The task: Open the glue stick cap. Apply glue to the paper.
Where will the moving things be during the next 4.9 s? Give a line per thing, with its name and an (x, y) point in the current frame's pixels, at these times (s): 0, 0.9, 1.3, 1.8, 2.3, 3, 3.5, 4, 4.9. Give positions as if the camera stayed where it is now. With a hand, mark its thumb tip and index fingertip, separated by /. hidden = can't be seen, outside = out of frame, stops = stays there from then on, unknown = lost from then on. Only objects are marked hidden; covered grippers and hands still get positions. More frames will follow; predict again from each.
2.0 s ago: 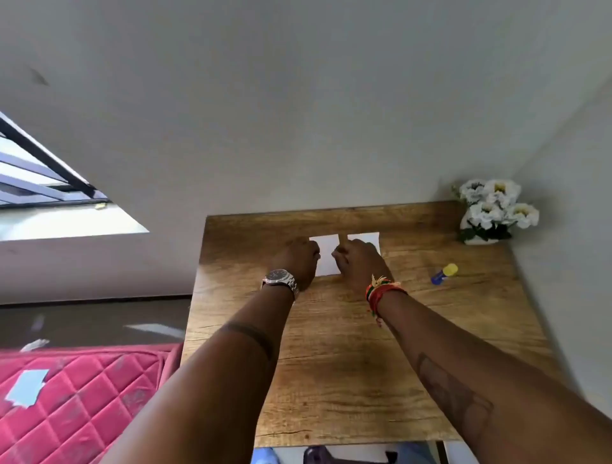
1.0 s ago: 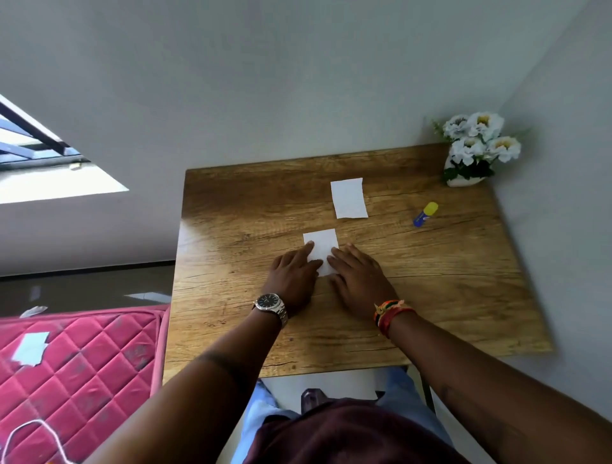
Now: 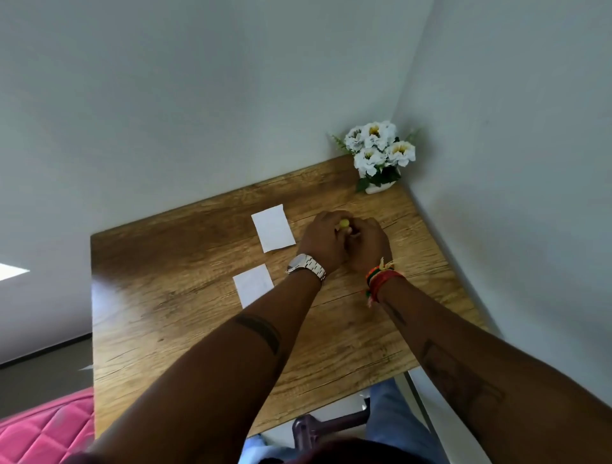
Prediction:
blue glue stick: (346, 232) (203, 221) (215, 206) (218, 208) (210, 214) (229, 211) (223, 224) (233, 217) (236, 216)
yellow glue stick cap: (343, 225) (171, 191) (190, 173) (190, 173) (182, 176) (207, 220) (216, 235) (211, 232) hidden
left hand: (345, 229)/(350, 217) (197, 190)/(192, 176) (203, 180)/(192, 164) (208, 171)/(194, 154) (207, 167)/(193, 158) (207, 219)/(204, 216) (213, 239)/(213, 229) (204, 232)/(203, 219) (242, 223)/(225, 208)
right hand: (347, 236)/(344, 227) (185, 227)/(185, 204) (200, 208)/(202, 195) (203, 211)/(205, 200) (197, 219)/(200, 210) (217, 221)/(221, 208) (211, 230)/(217, 216) (224, 225)/(229, 213) (244, 231)/(230, 218)

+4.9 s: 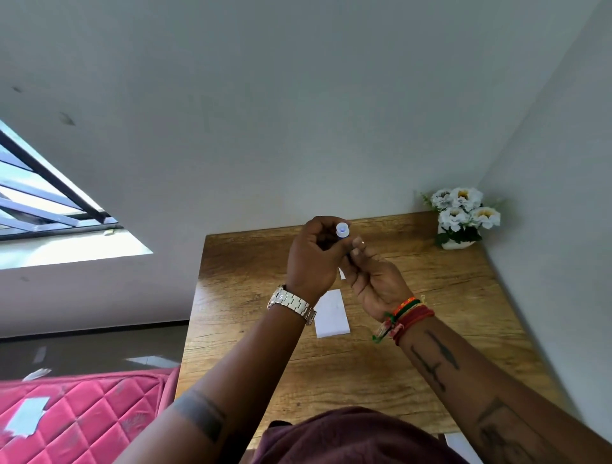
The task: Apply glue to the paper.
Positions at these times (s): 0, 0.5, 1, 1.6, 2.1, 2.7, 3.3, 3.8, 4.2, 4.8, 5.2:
blue glue stick: (344, 237) (346, 235) (345, 241) (349, 246) (344, 242) (338, 233) (346, 255) (347, 286) (343, 285) (343, 291) (349, 309)
left hand: (355, 241)/(344, 228) (351, 232)/(344, 219) (349, 240)/(344, 226) (355, 243)/(346, 230) (349, 240)/(341, 227) (343, 227)/(335, 217) (332, 270)/(330, 258) (332, 317)/(325, 294) (337, 323)/(328, 292) stops
right hand: (350, 249)/(340, 237) (362, 243)/(344, 236) (358, 245)/(338, 242) (360, 242)/(331, 249) (358, 246)/(339, 244) (352, 246)/(338, 246) (352, 258)/(345, 255) (346, 291)/(346, 280) (341, 291)/(341, 280) (344, 296)/(343, 283) (349, 314)/(347, 300)

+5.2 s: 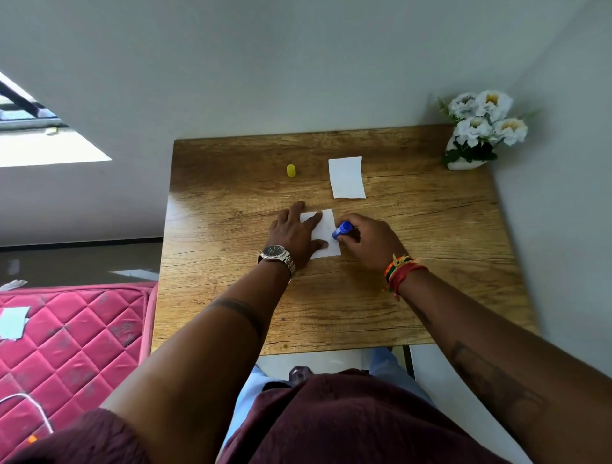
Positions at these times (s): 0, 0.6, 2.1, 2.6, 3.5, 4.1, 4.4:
blue glue stick: (341, 230) (356, 230) (348, 215) (351, 231) (360, 219) (348, 209) (346, 215)
left hand: (327, 244)/(318, 212) (326, 244)/(314, 212) (324, 250)/(326, 221) (325, 250)/(327, 221) (328, 244)/(315, 226) (328, 245)/(328, 220) (329, 244)/(329, 219)
right hand: (341, 235)/(339, 220) (350, 234)/(355, 226) (346, 219)/(346, 207) (349, 238)/(347, 221) (355, 222)/(362, 211) (347, 214)/(347, 201) (344, 220)/(344, 206)

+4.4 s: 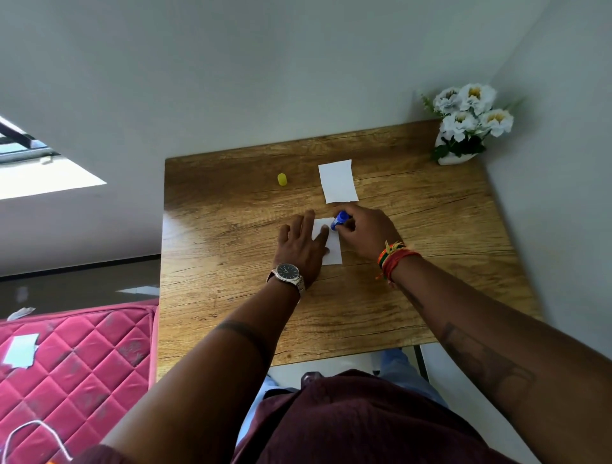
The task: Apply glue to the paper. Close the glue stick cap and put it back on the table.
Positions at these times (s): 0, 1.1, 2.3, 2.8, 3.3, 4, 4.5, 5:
white paper piece: (325, 241) (322, 247) (323, 256) (321, 256) stops
blue glue stick: (339, 220) (360, 232) (348, 261) (359, 228) (338, 189) (315, 164) (314, 171) (316, 169)
left hand: (325, 250)/(323, 225) (324, 250)/(305, 232) (318, 247)/(298, 241) (308, 241)/(301, 232) (333, 202)/(334, 188) (315, 170)/(316, 160) (314, 176)/(316, 167) (316, 175)/(318, 167)
right hand: (337, 225)/(336, 211) (357, 235)/(364, 224) (342, 266)/(343, 253) (363, 229)/(362, 225) (347, 195)/(332, 194) (329, 180)/(318, 178) (327, 191)/(320, 184) (329, 185)/(322, 182)

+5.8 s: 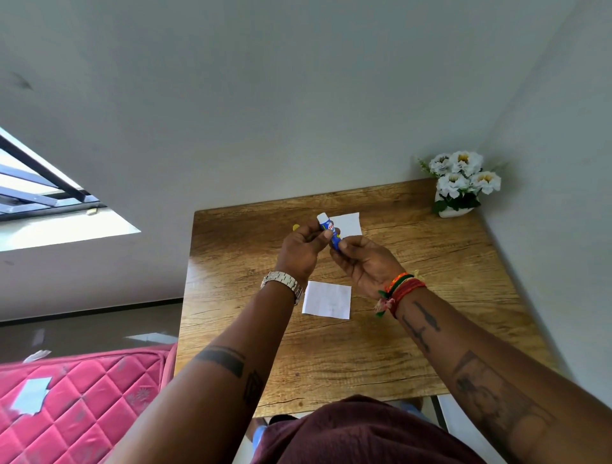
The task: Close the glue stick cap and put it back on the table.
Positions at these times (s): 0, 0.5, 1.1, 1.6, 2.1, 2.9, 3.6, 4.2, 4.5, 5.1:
blue glue stick: (330, 231) (332, 233) (330, 225) (321, 219) (320, 205) (328, 227) (335, 228) (347, 249) (391, 250) (430, 241)
yellow glue stick cap: (295, 228) (295, 228) (297, 227) (299, 226) (307, 196) (313, 217) (331, 213) (346, 229) (396, 239) (435, 232)
left hand: (329, 233)/(331, 227) (329, 233)/(333, 226) (326, 229)/(317, 224) (303, 229)/(299, 221) (304, 194)/(309, 199) (315, 220)/(314, 216) (327, 212)/(331, 206) (348, 236)/(344, 223) (382, 248)/(377, 235) (416, 248)/(418, 243)
right hand: (340, 244)/(339, 241) (343, 240)/(338, 237) (336, 236)/(329, 230) (326, 230)/(325, 225) (325, 218)/(323, 211) (333, 235)/(335, 226) (333, 239)/(333, 235) (344, 253)/(345, 247) (384, 253)/(390, 250) (429, 244)/(429, 242)

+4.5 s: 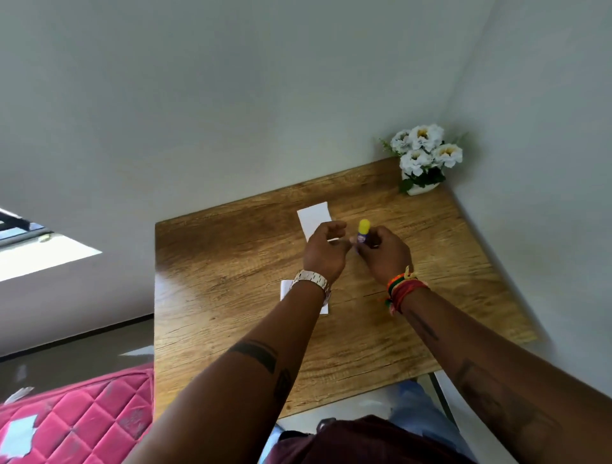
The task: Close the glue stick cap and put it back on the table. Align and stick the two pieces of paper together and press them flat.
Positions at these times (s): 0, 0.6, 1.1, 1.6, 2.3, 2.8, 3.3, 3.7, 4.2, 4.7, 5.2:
white paper piece: (315, 220) (315, 220) (315, 220) (316, 223) (301, 251) (302, 277) (304, 297) stops
blue glue stick: (361, 238) (401, 223) stops
yellow glue stick cap: (364, 227) (404, 213) stops
left hand: (351, 238)/(345, 224) (388, 232)/(389, 226) (334, 244)/(339, 240) (294, 251)/(299, 247) (286, 257)/(287, 254) (280, 279)/(280, 286) (284, 298)/(276, 291) (284, 300)/(280, 295) (283, 296)/(280, 292) (286, 295)/(289, 280) (287, 308)/(287, 279)
right hand: (355, 241)/(361, 238) (400, 225)/(401, 223) (363, 249)/(369, 244) (325, 247)/(321, 230) (329, 251)/(319, 249) (322, 272)/(324, 266) (322, 298)/(320, 290) (325, 296)/(321, 285) (323, 294)/(321, 283) (323, 294)/(321, 283) (325, 303)/(320, 284)

